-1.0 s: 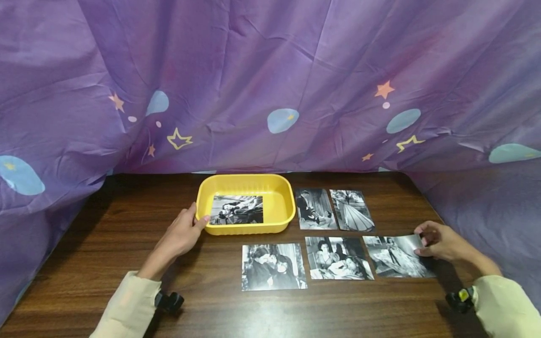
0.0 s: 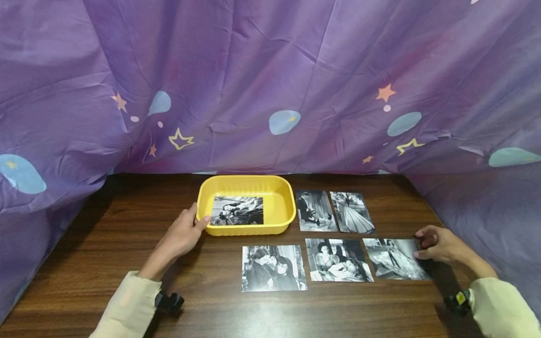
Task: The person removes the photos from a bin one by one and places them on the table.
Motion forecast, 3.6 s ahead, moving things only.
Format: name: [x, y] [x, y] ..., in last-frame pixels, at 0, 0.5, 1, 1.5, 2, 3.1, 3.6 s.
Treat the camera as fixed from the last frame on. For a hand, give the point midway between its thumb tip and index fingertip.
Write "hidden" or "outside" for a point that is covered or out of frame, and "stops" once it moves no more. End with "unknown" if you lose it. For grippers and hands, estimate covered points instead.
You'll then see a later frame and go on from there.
black-and-white photo of a group of people: [237, 210] [237, 210] [237, 210] [237, 209] [236, 208] [263, 192] [325, 180]
right hand: [420, 242] [377, 194] [293, 183] [261, 202] [260, 207] [292, 185] [349, 179]

